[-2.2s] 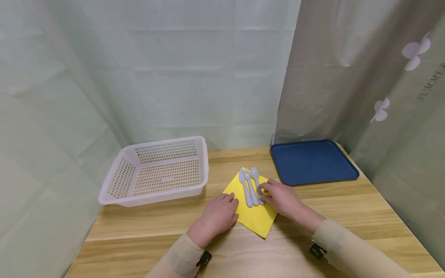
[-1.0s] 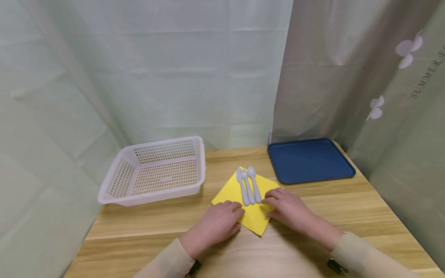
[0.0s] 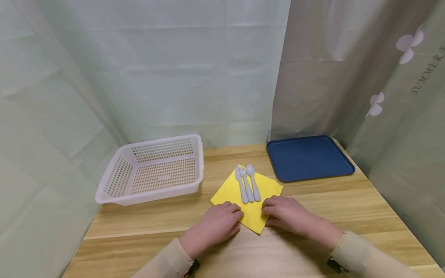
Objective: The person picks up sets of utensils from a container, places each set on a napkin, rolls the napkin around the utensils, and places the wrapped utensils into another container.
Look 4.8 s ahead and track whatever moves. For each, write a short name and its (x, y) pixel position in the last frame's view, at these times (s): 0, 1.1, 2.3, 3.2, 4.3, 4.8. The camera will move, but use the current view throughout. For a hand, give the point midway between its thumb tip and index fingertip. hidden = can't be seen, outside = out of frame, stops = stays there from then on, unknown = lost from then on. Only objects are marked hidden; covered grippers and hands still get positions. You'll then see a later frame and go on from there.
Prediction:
yellow napkin: (247, 199) (247, 196) (248, 189) stops
left hand: (233, 224) (235, 225) (233, 203) (231, 193) (231, 193) (233, 187)
right hand: (257, 223) (257, 213) (252, 196) (252, 190) (251, 189) (251, 186)

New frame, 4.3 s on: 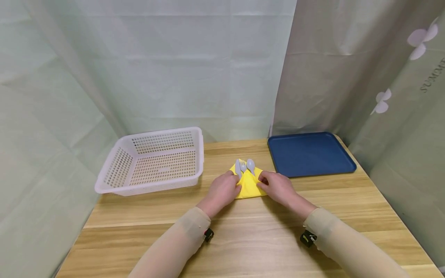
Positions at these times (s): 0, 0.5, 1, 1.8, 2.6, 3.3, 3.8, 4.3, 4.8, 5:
left hand: (230, 188) (233, 182) (233, 185) (245, 199) stops
right hand: (251, 184) (251, 182) (250, 187) (252, 189) (261, 191) (267, 192) (270, 189) stops

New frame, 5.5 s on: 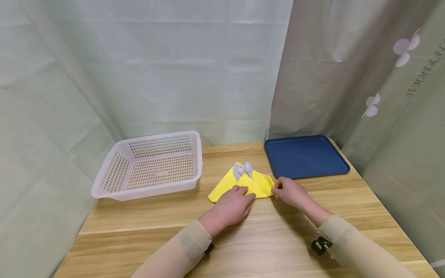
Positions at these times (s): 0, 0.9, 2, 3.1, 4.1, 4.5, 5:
right hand: (268, 192) (262, 195) (256, 196) (256, 192) stops

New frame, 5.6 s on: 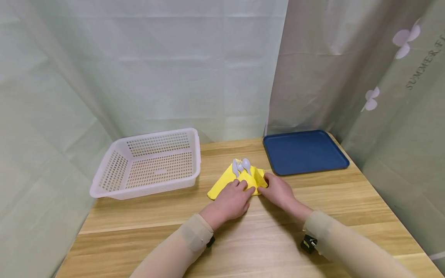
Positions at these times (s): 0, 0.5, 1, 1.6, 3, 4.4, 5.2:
left hand: (244, 196) (245, 195) (244, 196) (242, 197) (236, 199) (239, 201) unknown
right hand: (254, 186) (251, 188) (246, 186) (245, 186) (243, 193) (245, 195) (244, 184)

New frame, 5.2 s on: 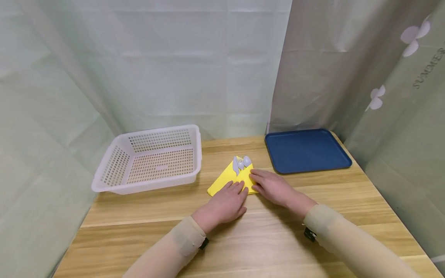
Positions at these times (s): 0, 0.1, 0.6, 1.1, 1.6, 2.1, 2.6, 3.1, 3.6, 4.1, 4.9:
right hand: (245, 182) (244, 181) (244, 183) (245, 189) (245, 194) (243, 197) (243, 197) (242, 199) stops

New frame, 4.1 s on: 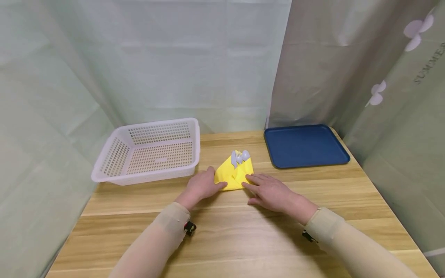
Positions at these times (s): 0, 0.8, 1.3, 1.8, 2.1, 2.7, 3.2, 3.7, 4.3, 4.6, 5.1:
left hand: (212, 180) (214, 182) (213, 177) (217, 186) (218, 185) (224, 176) (227, 178) stops

